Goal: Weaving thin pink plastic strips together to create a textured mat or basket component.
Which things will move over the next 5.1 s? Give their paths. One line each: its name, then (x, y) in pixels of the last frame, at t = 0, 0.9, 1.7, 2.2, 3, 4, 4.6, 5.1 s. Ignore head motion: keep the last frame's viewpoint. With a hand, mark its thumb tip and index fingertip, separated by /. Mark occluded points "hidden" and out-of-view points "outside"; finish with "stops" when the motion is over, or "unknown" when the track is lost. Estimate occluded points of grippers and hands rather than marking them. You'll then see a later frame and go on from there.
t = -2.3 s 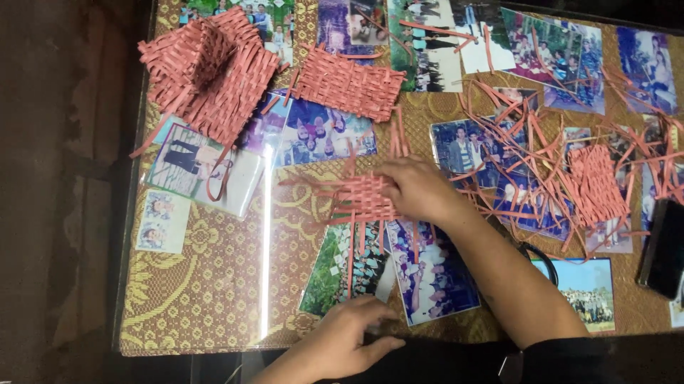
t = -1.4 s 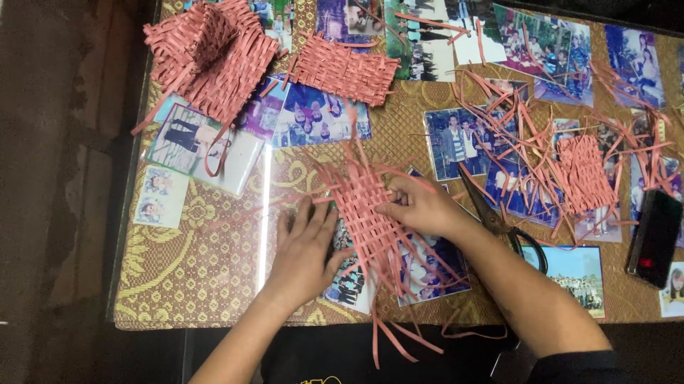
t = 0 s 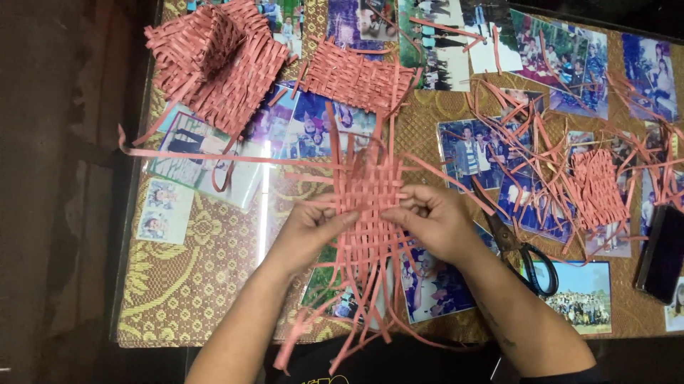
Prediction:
pink woven mat with long loose strip ends: (369, 213) (357, 206) (360, 208) (360, 206) (357, 207) stops
left hand: (361, 210)/(367, 204) (360, 211)/(360, 200) (365, 215)/(365, 205) (362, 223)/(361, 208) (358, 216)/(358, 199) (356, 217)/(357, 199) (358, 226)/(358, 212) (358, 220)/(356, 202)
right hand: (379, 215)/(385, 203) (365, 204)/(352, 199) (366, 216)/(371, 218) (366, 210)/(373, 210) (357, 211)/(354, 209) (359, 211)/(353, 209) (361, 225)/(363, 218) (365, 221)/(362, 222)

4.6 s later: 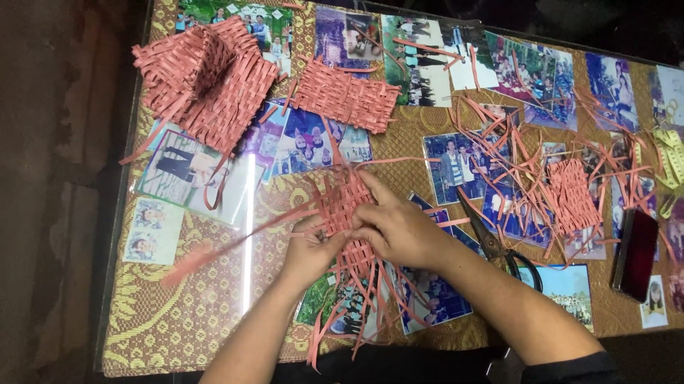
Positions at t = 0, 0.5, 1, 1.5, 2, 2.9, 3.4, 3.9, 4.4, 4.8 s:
pink woven mat with long loose strip ends: (351, 222) (351, 222) (351, 225) (358, 224) (359, 227) (362, 232) (363, 234) (365, 234) (370, 241) (355, 219)
left hand: (352, 237)/(351, 223) (351, 231)/(348, 214) (350, 237)/(349, 226) (360, 239)/(356, 239) (360, 239)/(358, 234) (364, 245)/(370, 233) (366, 254)/(368, 243) (357, 258)/(360, 248) (373, 242)/(366, 243) (354, 218)/(335, 196)
right hand: (354, 236)/(356, 229) (358, 231)/(356, 233) (354, 229)/(354, 226) (366, 228)/(365, 225) (369, 233)/(365, 231) (375, 243)/(376, 243) (380, 246)/(382, 248) (380, 245)/(381, 248) (368, 235)/(376, 222) (371, 230)/(379, 217)

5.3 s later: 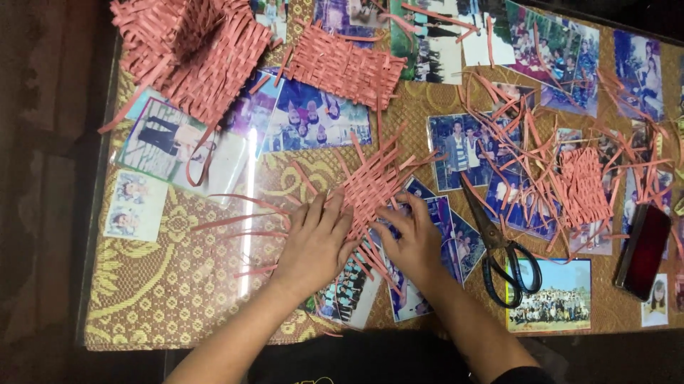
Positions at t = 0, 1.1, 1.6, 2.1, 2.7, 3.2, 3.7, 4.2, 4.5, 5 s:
pink woven mat with long loose strip ends: (357, 205) (362, 197) (359, 200) (354, 199) (353, 201) (346, 206) (347, 205) (352, 208) (361, 225) (371, 241)
left hand: (361, 242)/(350, 210) (364, 242)/(355, 215) (367, 243)/(356, 218) (340, 185)/(342, 174) (336, 183)/(333, 179) (337, 184)/(331, 183) (333, 185)/(325, 186) (329, 207)/(333, 196) (368, 256)/(352, 210) (361, 262)/(363, 231)
right hand: (373, 223)/(379, 213) (375, 216)/(369, 214) (377, 216)/(372, 216) (363, 203)/(364, 199) (361, 199)/(377, 200) (342, 202)/(341, 175) (334, 199)/(339, 180) (347, 190)/(351, 171) (373, 207)/(367, 195) (379, 214)/(373, 206)

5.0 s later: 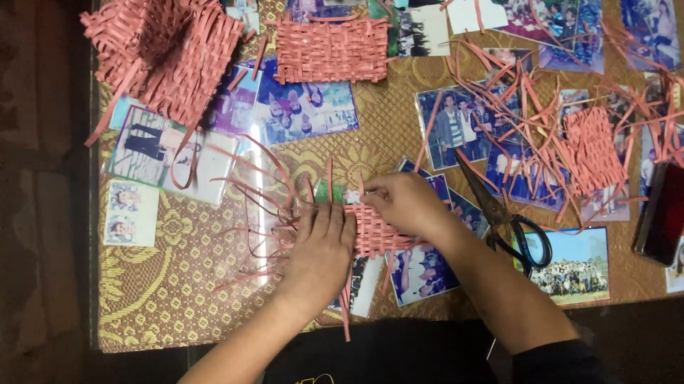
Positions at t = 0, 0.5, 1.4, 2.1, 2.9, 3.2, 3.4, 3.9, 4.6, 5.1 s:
pink woven mat with long loose strip ends: (363, 228) (360, 228) (357, 230) (364, 239) (366, 240) (366, 240) (367, 241) (366, 242) (358, 251) (355, 241)
left hand: (354, 250)/(353, 218) (362, 251)/(352, 218) (364, 249)/(356, 216) (357, 259)/(354, 234) (358, 258)/(353, 238) (359, 258)/(355, 237) (359, 258)/(355, 237) (359, 260)/(355, 237) (379, 372)/(383, 348) (368, 320)/(352, 290)
right hand: (369, 200)/(363, 192) (365, 207)/(362, 203) (370, 210)/(359, 211) (362, 228)/(352, 226) (369, 221)/(376, 218) (368, 219)/(376, 218) (368, 220)/(375, 219) (368, 225)/(374, 224) (374, 233)/(373, 235) (384, 235)/(380, 234)

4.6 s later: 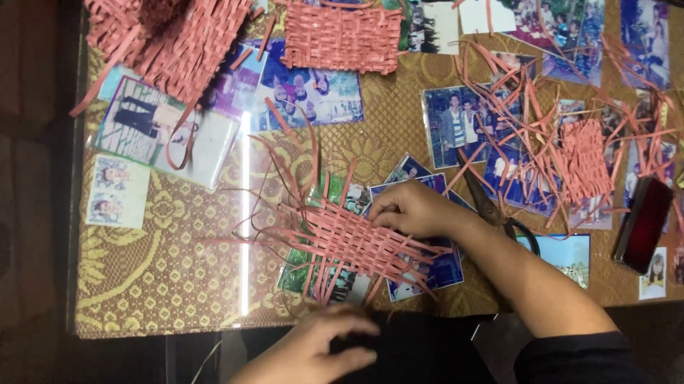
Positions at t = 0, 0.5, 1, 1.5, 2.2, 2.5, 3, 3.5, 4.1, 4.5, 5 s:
pink woven mat with long loose strip ends: (355, 240) (353, 229) (347, 219) (346, 209) (346, 214) (347, 213) (344, 211) (348, 215) stops
left hand: (374, 359)/(378, 335) (363, 308)/(349, 278) (359, 242)/(355, 227) (351, 232)/(352, 223) (357, 243)/(357, 227) (360, 244)/(358, 225) (354, 240)/(351, 222) (358, 242)/(360, 230) (362, 247)/(359, 230) (338, 242)/(347, 221) (351, 246)/(357, 231)
right hand: (372, 223)/(371, 225) (383, 225)/(379, 223) (386, 227)/(384, 224) (380, 212)/(377, 217) (374, 217)/(379, 223) (369, 215)/(375, 223) (377, 225)/(374, 214) (377, 223)/(377, 220) (369, 219)/(372, 212) (373, 221)/(377, 216) (371, 224)/(376, 222)

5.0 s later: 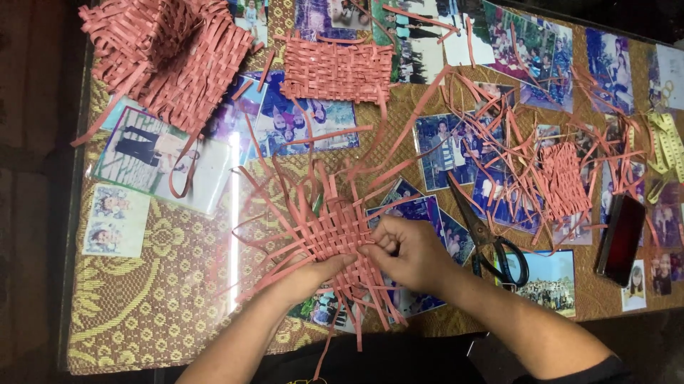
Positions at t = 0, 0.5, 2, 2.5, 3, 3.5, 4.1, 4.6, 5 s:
left hand: (348, 271)/(352, 254) (356, 268)/(355, 253) (351, 252)/(349, 246) (347, 247)/(346, 245) (342, 252)/(340, 245) (346, 249)/(344, 243) (350, 258)/(350, 251) (352, 253)/(355, 256) (347, 259)/(345, 252)
right hand: (369, 250)/(374, 249) (367, 252)/(376, 241) (382, 245)/(377, 244) (378, 243)/(375, 248) (376, 242)/(367, 243) (373, 246)/(366, 248) stops

